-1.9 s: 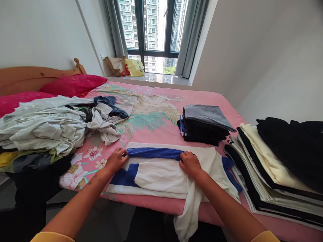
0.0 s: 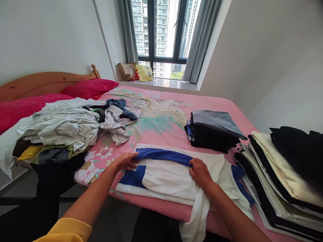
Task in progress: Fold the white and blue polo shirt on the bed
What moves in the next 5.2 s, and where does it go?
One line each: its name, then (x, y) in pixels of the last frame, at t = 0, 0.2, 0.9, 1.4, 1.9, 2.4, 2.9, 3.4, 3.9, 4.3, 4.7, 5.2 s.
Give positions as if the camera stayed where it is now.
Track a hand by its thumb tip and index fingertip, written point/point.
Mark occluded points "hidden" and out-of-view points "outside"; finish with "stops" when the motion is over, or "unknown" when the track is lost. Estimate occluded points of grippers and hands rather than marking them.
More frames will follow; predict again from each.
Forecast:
white and blue polo shirt: (182, 175) (182, 175) (182, 176) (183, 175) (179, 179) (180, 182) (179, 177) (179, 177) (177, 176) (184, 177) (180, 175) (180, 173)
left hand: (140, 154)/(137, 157) (139, 154)/(135, 155) (139, 152)/(142, 146) (137, 151)/(140, 145) (132, 168)/(137, 166) (131, 175)/(134, 172) (132, 174)/(134, 173) (133, 168)/(135, 168) (134, 166)/(134, 165) (134, 165)/(134, 164) stops
right hand: (194, 168)/(190, 165) (194, 168)/(190, 165) (194, 168)/(190, 165) (190, 165)/(187, 161) (180, 169)/(175, 163) (180, 178)/(178, 172) (187, 186)/(184, 179) (187, 178)/(185, 177) (181, 172)/(180, 165) (155, 179)/(154, 171) (147, 171)/(145, 167) (190, 173)/(187, 169)

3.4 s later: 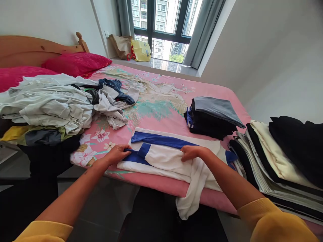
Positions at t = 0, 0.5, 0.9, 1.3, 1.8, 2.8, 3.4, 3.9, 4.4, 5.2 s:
white and blue polo shirt: (178, 159) (176, 159) (182, 159) (178, 158) (178, 157) (178, 158) (180, 154) (182, 157) stops
left hand: (132, 151)/(133, 151) (132, 149)/(133, 148) (132, 148)/(132, 147) (131, 147)/(132, 147) (132, 147)/(133, 146) (134, 144)/(133, 140) (126, 153)/(123, 152) (128, 162)/(124, 161) (130, 159)/(126, 160) (141, 168)/(141, 156)
right hand: (185, 160)/(183, 160) (179, 155)/(178, 149) (155, 162)/(153, 154) (147, 154)/(144, 150) (188, 156)/(184, 152) (187, 164)/(186, 161) (252, 185)/(249, 186) (236, 194)/(235, 192) (232, 186)/(234, 191) (222, 190)/(216, 186)

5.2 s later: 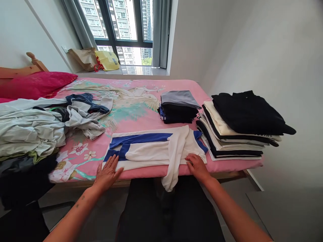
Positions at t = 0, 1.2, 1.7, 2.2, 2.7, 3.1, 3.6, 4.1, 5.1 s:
white and blue polo shirt: (156, 148) (161, 151) (165, 151) (160, 153) (158, 155) (158, 155) (159, 154) (163, 152) (164, 153)
left hand: (122, 168)/(121, 158) (173, 198)/(172, 194) (177, 182)/(176, 180) (174, 190)/(174, 191) (170, 194)/(168, 195) (170, 202)/(174, 194) (169, 207)/(174, 208) (177, 205)/(173, 211) (183, 212)/(177, 206)
right hand: (188, 161)/(185, 160) (183, 187)/(179, 186) (191, 185)/(188, 177) (190, 183)/(187, 180) (181, 189)/(175, 186) (179, 190)/(173, 184) (183, 184)/(177, 182) (185, 183)/(179, 179) (182, 184)/(178, 183)

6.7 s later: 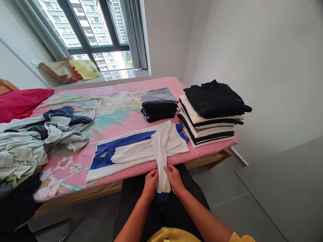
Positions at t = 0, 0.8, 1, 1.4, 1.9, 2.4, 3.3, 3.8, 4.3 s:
left hand: (162, 170)/(163, 171) (154, 166)/(156, 169) (156, 163)/(157, 167) (155, 145)/(154, 149) (151, 144)/(152, 150) (151, 143)/(152, 150) (151, 144)/(152, 150) (154, 156)/(153, 153) (154, 159)/(155, 162)
right hand: (165, 166)/(164, 169) (171, 155)/(171, 159) (169, 154)/(170, 158) (168, 150)/(168, 153) (170, 142)/(170, 145) (167, 132)/(169, 135) (170, 157)/(172, 161) (171, 162)/(171, 164) (171, 163)/(170, 164)

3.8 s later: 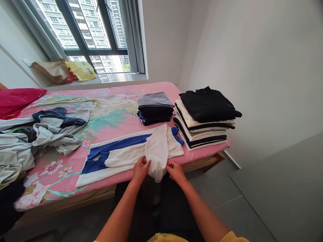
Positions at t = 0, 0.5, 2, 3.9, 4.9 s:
left hand: (150, 160)/(148, 157) (150, 163)/(150, 165) (153, 174)/(155, 173) (105, 162)/(103, 162) (147, 207)/(153, 197)
right hand: (166, 166)/(166, 168) (166, 166)/(166, 168) (170, 172)/(169, 171) (164, 198)/(161, 195) (159, 190)/(155, 187)

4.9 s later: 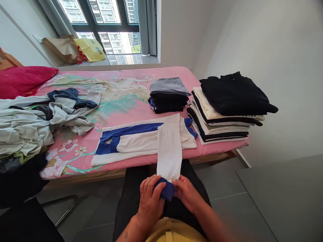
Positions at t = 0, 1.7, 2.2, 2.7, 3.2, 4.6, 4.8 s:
white and blue polo shirt: (148, 141) (149, 137) (145, 137) (139, 138) (144, 135) stops
right hand: (172, 179)/(167, 175) (163, 130)/(162, 128) (157, 123)/(154, 123) (170, 119)/(171, 123) (161, 118)/(160, 118) (176, 113)/(175, 111) (178, 112)/(177, 108)

